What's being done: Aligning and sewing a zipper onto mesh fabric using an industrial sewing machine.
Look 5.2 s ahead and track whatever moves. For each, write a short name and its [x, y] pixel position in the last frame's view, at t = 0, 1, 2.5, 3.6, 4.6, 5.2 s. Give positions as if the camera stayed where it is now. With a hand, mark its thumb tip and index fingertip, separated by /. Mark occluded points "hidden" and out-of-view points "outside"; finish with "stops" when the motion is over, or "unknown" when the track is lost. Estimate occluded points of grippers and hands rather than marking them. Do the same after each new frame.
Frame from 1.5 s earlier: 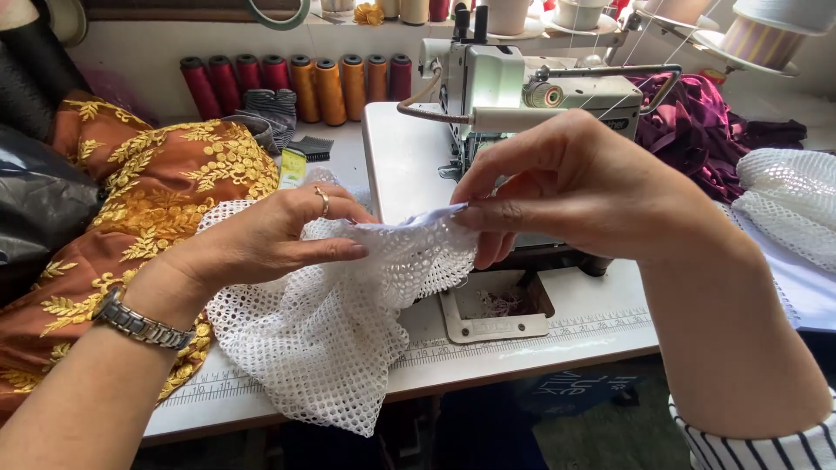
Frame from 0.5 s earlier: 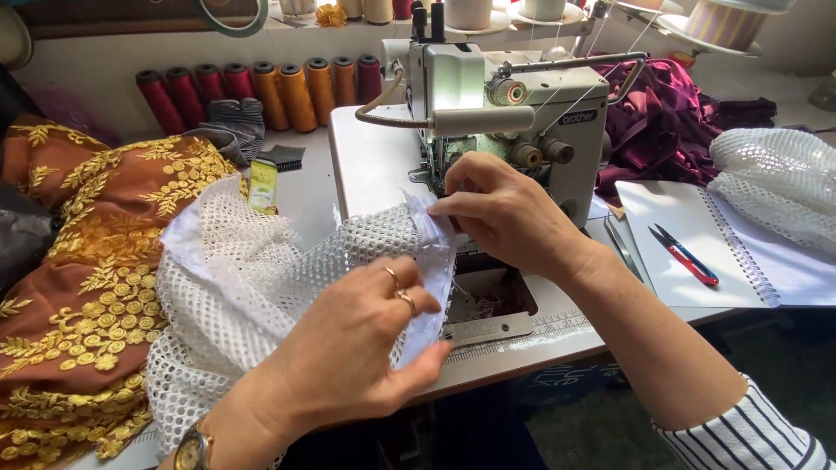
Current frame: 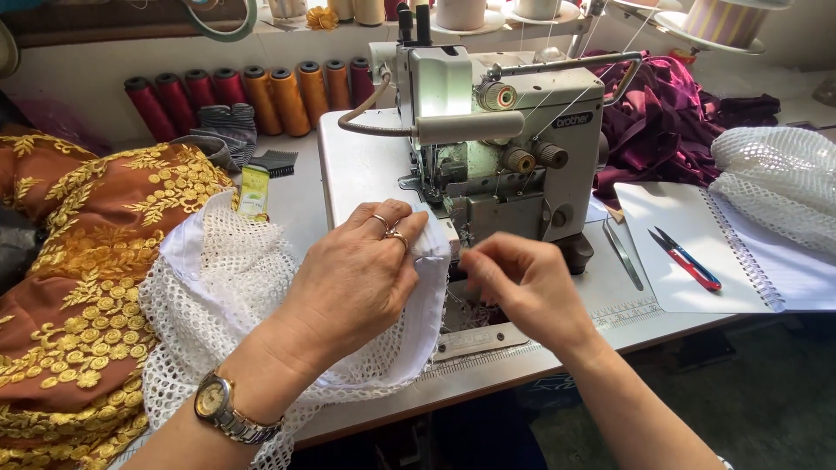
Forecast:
white mesh fabric with zipper: [268, 307] [286, 283] [283, 283] [301, 261] [288, 270] [287, 264]
left hand: [408, 260]/[423, 218] [423, 253]/[438, 207] [411, 230]/[425, 198] [326, 163]/[270, 154] [426, 242]/[431, 219] [428, 224]/[430, 210]
right hand: [462, 259]/[460, 262] [446, 245]/[440, 214] [466, 254]/[452, 215] [463, 259]/[452, 256] [465, 235]/[447, 225] [458, 224]/[441, 214]

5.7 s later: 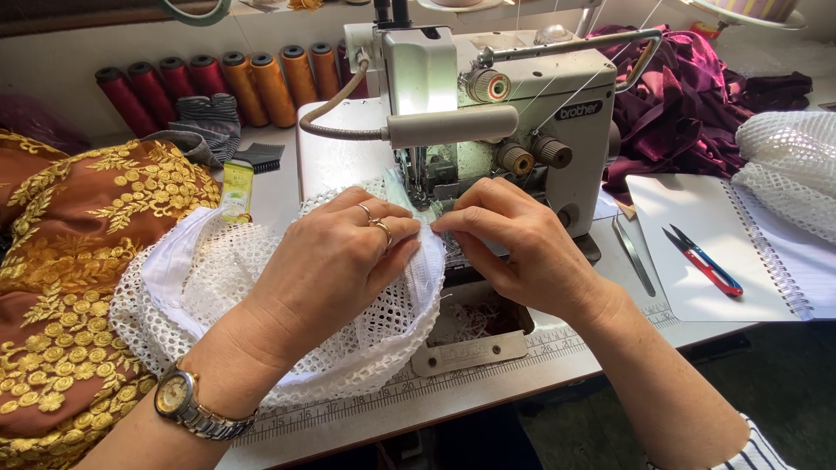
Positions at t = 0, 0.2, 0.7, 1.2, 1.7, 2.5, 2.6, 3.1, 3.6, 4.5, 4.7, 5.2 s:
left hand: [418, 243]/[417, 235] [420, 243]/[419, 236] [420, 246]/[422, 229] [417, 241]/[421, 222] [421, 242]/[420, 230] [414, 239]/[415, 225] [412, 240]/[411, 227] [412, 236]/[414, 227] [417, 236]/[407, 230] [411, 224]/[391, 241] stops
right hand: [458, 230]/[434, 229] [455, 227]/[436, 227] [459, 243]/[435, 233] [454, 238]/[435, 229] [453, 234]/[434, 222] [447, 229]/[420, 220] [447, 234]/[418, 218] [456, 243]/[416, 217] [454, 243]/[429, 228] [457, 233]/[434, 218] [444, 256]/[405, 245] [451, 274]/[443, 270]

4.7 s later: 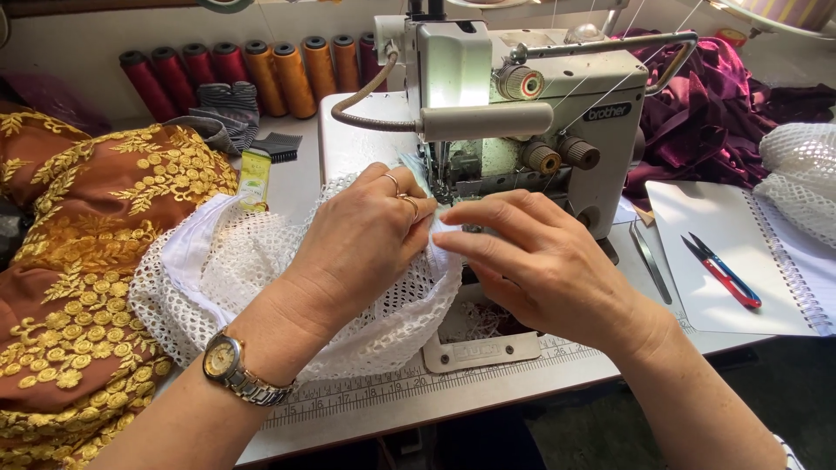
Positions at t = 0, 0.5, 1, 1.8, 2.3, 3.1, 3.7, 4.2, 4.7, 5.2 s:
left hand: [438, 220]/[418, 232] [437, 222]/[420, 230] [438, 220]/[415, 230] [436, 210]/[419, 219] [434, 210]/[418, 219] [431, 198]/[411, 211] [429, 200]/[417, 211] [431, 206]/[414, 213] [435, 210]/[411, 214] [424, 207]/[408, 209]
right hand: [476, 251]/[439, 238] [483, 270]/[474, 266] [484, 265]/[472, 262] [484, 250]/[474, 250] [484, 252]/[478, 255] [485, 243]/[479, 246] [485, 244]/[482, 248] [487, 237]/[481, 241] [482, 239]/[484, 243] [480, 237]/[479, 244]

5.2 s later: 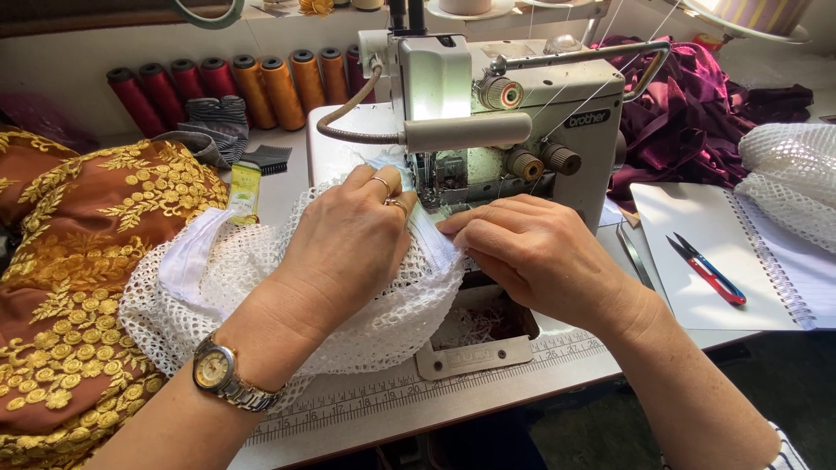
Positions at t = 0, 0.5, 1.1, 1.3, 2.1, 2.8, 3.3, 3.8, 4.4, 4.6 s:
white mesh fabric with zipper: [268, 277] [267, 280] [267, 280] [266, 279] [269, 275] [273, 274] [287, 282] [297, 293] [315, 311] [313, 284]
left hand: [411, 214]/[396, 216] [415, 208]/[396, 216] [405, 217]/[396, 216] [409, 210]/[400, 211] [404, 214]/[399, 222] [422, 233]/[410, 218] [409, 232]/[410, 201] [326, 322]/[321, 326] [391, 311]/[317, 301] [391, 328]/[347, 319]
right hand: [464, 242]/[465, 248] [467, 244]/[469, 250] [463, 240]/[461, 244] [461, 246]/[443, 237] [463, 252]/[454, 249] [465, 249]/[453, 252] [457, 245]/[450, 242] [461, 252]/[442, 243] [394, 376]/[392, 346] [336, 374]/[341, 360]

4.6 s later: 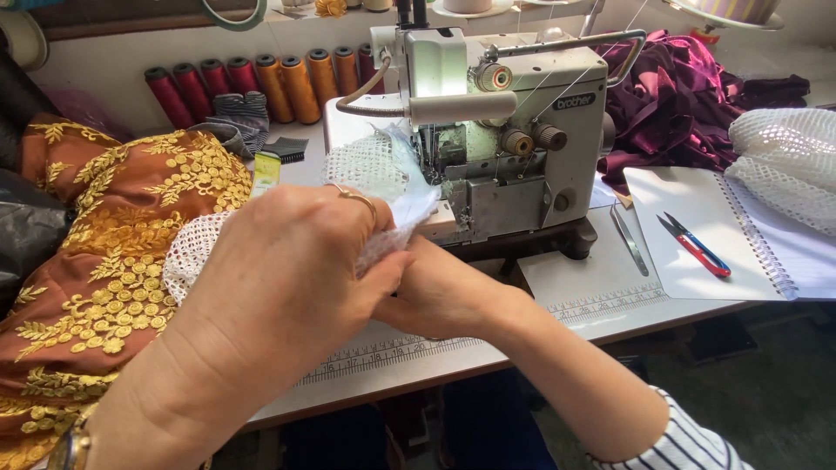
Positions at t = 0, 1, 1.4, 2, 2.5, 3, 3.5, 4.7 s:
white mesh fabric with zipper: [333, 228] [330, 247] [344, 270] [350, 262] [347, 261] [348, 255] [346, 256] [342, 248]
left hand: [396, 262]/[360, 254] [459, 280]/[422, 267] [389, 205]/[407, 182] [421, 217]/[438, 197] [414, 212]/[434, 191] [411, 213]/[434, 190] [407, 216]/[434, 196] [412, 222]/[437, 202]
right hand: [351, 305]/[355, 297] [456, 255]/[436, 233] [462, 245]/[443, 237] [462, 240]/[444, 233] [459, 233]/[442, 226] stops

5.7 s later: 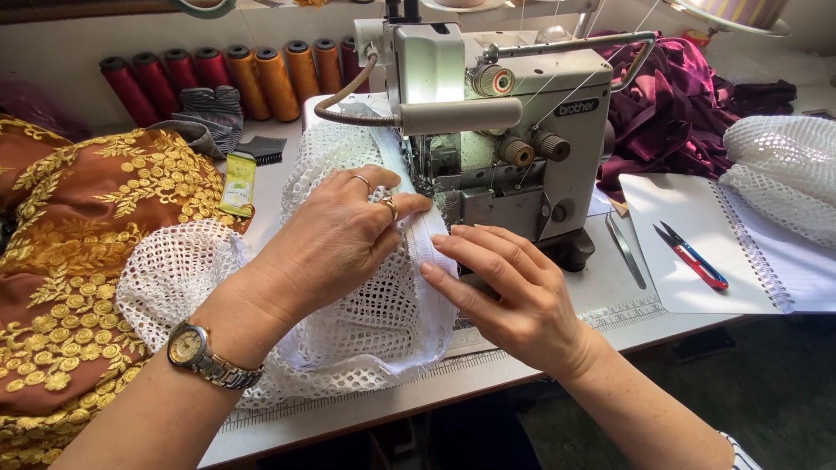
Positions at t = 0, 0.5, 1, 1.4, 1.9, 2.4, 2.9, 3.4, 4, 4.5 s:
white mesh fabric with zipper: [320, 268] [322, 264] [322, 260] [316, 249] [303, 271] [301, 280] [322, 278] [323, 272] [320, 266] [316, 263]
left hand: [397, 229]/[425, 202] [381, 226]/[422, 210] [402, 240]/[429, 213] [405, 268]/[403, 249] [348, 391]/[323, 344] [344, 380]/[331, 377] [432, 278]/[402, 253] [422, 253]/[431, 230] [411, 252]/[431, 224] [406, 238]/[433, 213]
right hand: [452, 283]/[426, 267] [478, 274]/[448, 270] [472, 259]/[442, 259] [459, 251]/[434, 247] [433, 265]/[416, 255] [429, 283]/[403, 266] [466, 298]/[444, 284] [462, 290]/[444, 280] [464, 269]/[440, 263] [458, 242]/[439, 241]

